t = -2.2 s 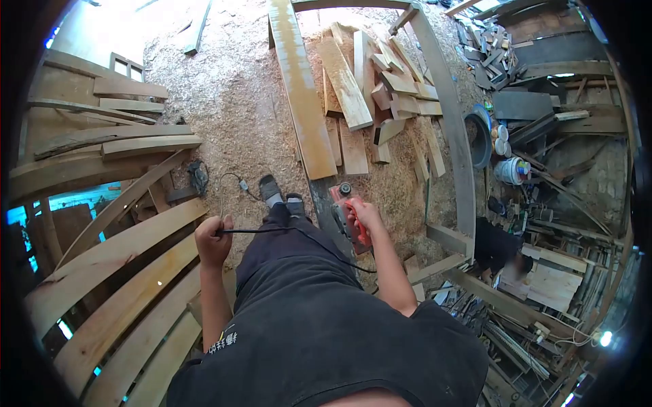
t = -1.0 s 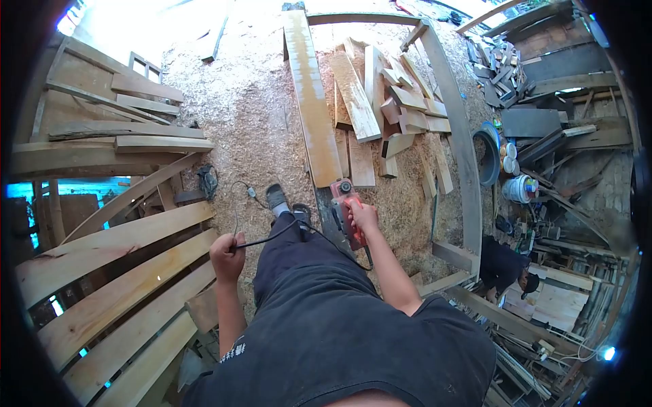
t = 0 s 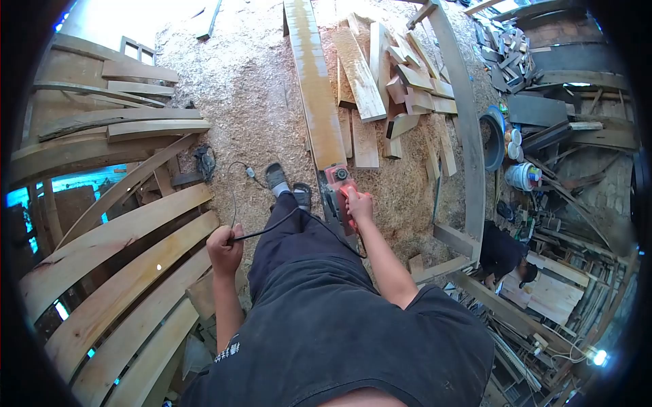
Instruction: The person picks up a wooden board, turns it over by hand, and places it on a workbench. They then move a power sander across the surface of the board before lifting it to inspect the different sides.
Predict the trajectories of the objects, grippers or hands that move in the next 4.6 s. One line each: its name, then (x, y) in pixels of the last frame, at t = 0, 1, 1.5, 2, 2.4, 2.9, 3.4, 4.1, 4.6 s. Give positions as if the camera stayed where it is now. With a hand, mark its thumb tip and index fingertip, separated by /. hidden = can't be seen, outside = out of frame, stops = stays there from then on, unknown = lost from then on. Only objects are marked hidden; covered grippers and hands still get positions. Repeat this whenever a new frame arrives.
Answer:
red electric hand planer: (341, 198) (333, 168) (324, 120) (316, 84) (310, 59) (305, 27) (302, 6) outside outside
black power cord: (292, 213) (288, 174) (267, 112) (257, 67) (257, 39) outside outside outside outside
left hand: (239, 226)/(229, 242) (238, 196)/(227, 212) (222, 123)/(210, 134) (212, 76)/(198, 82) (216, 44)/(204, 48) (235, 1)/(223, 3) outside outside outside
right hand: (350, 187)/(345, 201) (341, 168)/(337, 178) (333, 119)/(329, 131) (325, 81)/(321, 93) (320, 56)/(318, 67) (312, 25)/(311, 36) (307, 3)/(307, 12) outside outside

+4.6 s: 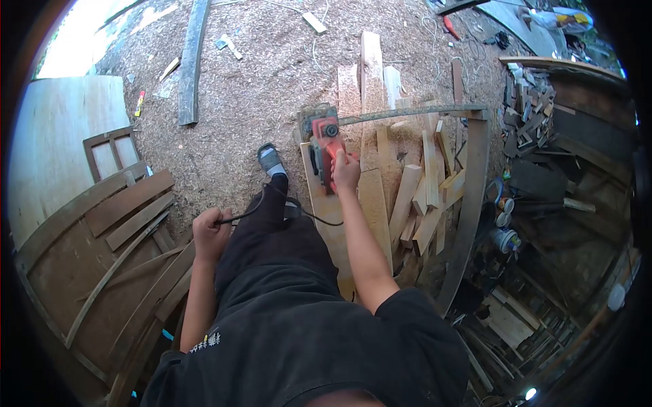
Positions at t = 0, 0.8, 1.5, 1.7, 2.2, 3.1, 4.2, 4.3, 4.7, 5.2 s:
red electric hand planer: (326, 147) (354, 236) (367, 329) (366, 343) (371, 354) (367, 325) (369, 314) (369, 314) (370, 314) (375, 328)
black power cord: (265, 193) (278, 292) (304, 379) (296, 380) (321, 365) (324, 341) (325, 330) (325, 328) (327, 315) (345, 335)
left hand: (228, 210)/(216, 226) (210, 288)/(206, 301) (255, 382)/(252, 384) (267, 380)/(262, 383) (291, 371)/(289, 366) (298, 358)/(292, 357) (305, 354)/(298, 353) (306, 351)/(299, 349) (311, 336)/(304, 333) (341, 330)/(339, 325)
right hand: (339, 151)/(332, 162) (366, 229)/(362, 235) (379, 330)/(376, 330) (377, 345)/(374, 345) (381, 355)/(378, 356) (376, 321)/(375, 325) (384, 308)/(381, 310) (383, 309)/(380, 312) (380, 316)/(379, 312) (363, 326)/(366, 322)

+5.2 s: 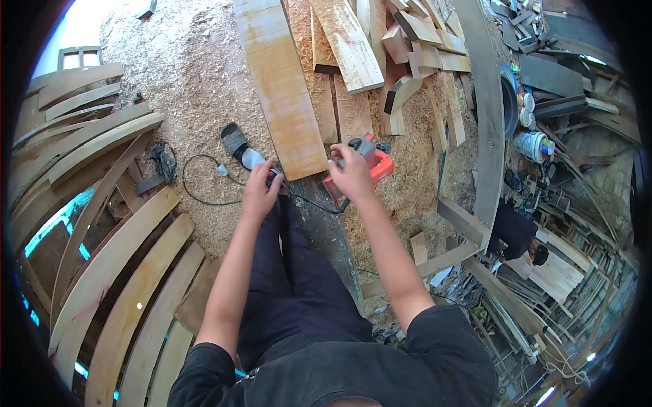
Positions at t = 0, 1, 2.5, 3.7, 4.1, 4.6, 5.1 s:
long wooden board: (275, 76) (252, 1) hidden hidden hidden hidden hidden
left hand: (282, 176)/(275, 162) (284, 234)/(250, 196) unknown
right hand: (331, 159)/(337, 147) (359, 221)/(394, 176) unknown

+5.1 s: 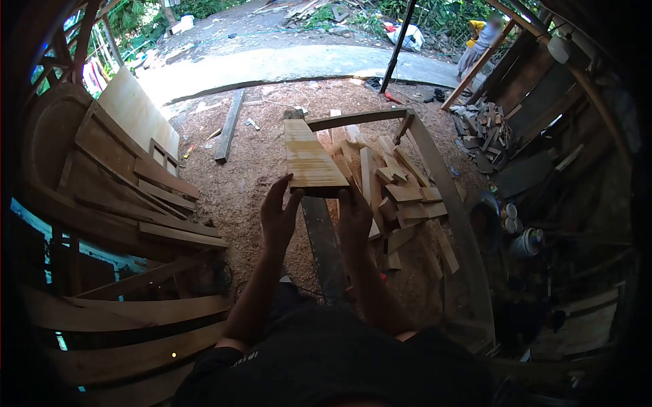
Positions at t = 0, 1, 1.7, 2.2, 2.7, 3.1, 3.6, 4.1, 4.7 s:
red electric hand planer: (395, 276) (395, 276) (395, 276) (395, 276) (355, 254) (356, 242) (357, 221) (348, 237) (332, 208)
long wooden board: (309, 158) (318, 189) (317, 208) stops
black power cord: hidden (251, 302) (251, 302) (251, 302) (251, 302) (327, 316) (307, 335) (305, 346) (295, 319)
left hand: (299, 191)/(290, 175) (329, 268)/(318, 246) (326, 286)/(321, 269) (325, 285)/(320, 270) (331, 305)/(324, 290) (319, 314)/(313, 311) (261, 316)/(256, 312) (251, 325)/(246, 324) (247, 301)/(241, 302)
right hand: (341, 191)/(348, 179) (354, 248)/(355, 239) (345, 263)/(345, 263) (344, 259)/(340, 264) (374, 274)/(375, 277) (375, 262)/(373, 267) (368, 266)/(369, 263) (356, 273)/(354, 282) (346, 254)/(343, 263)

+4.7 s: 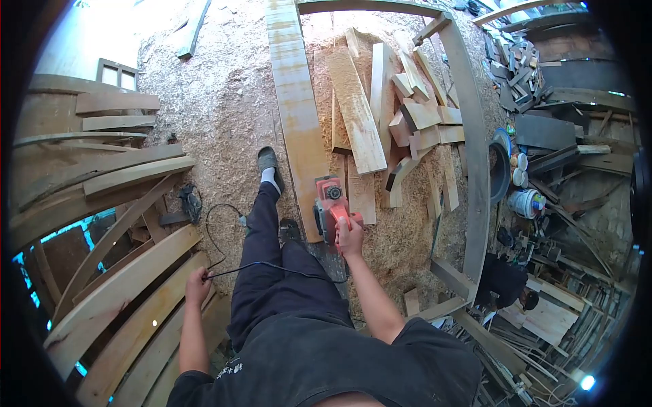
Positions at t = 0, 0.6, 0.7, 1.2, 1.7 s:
red electric hand planer: (331, 210) (319, 148) (318, 136) (306, 76) (341, 99)
black power cord: (273, 266) (266, 233) (264, 225) (267, 190) (278, 198)
left hand: (212, 275)/(206, 277) (198, 222)/(191, 223) (194, 211)/(187, 212) (186, 196)/(181, 197) (198, 211)/(200, 218)
right hand: (342, 217)/(336, 227) (329, 149)/(325, 162) (326, 136)/(323, 149) (316, 63)/(311, 77) (358, 75)/(351, 87)

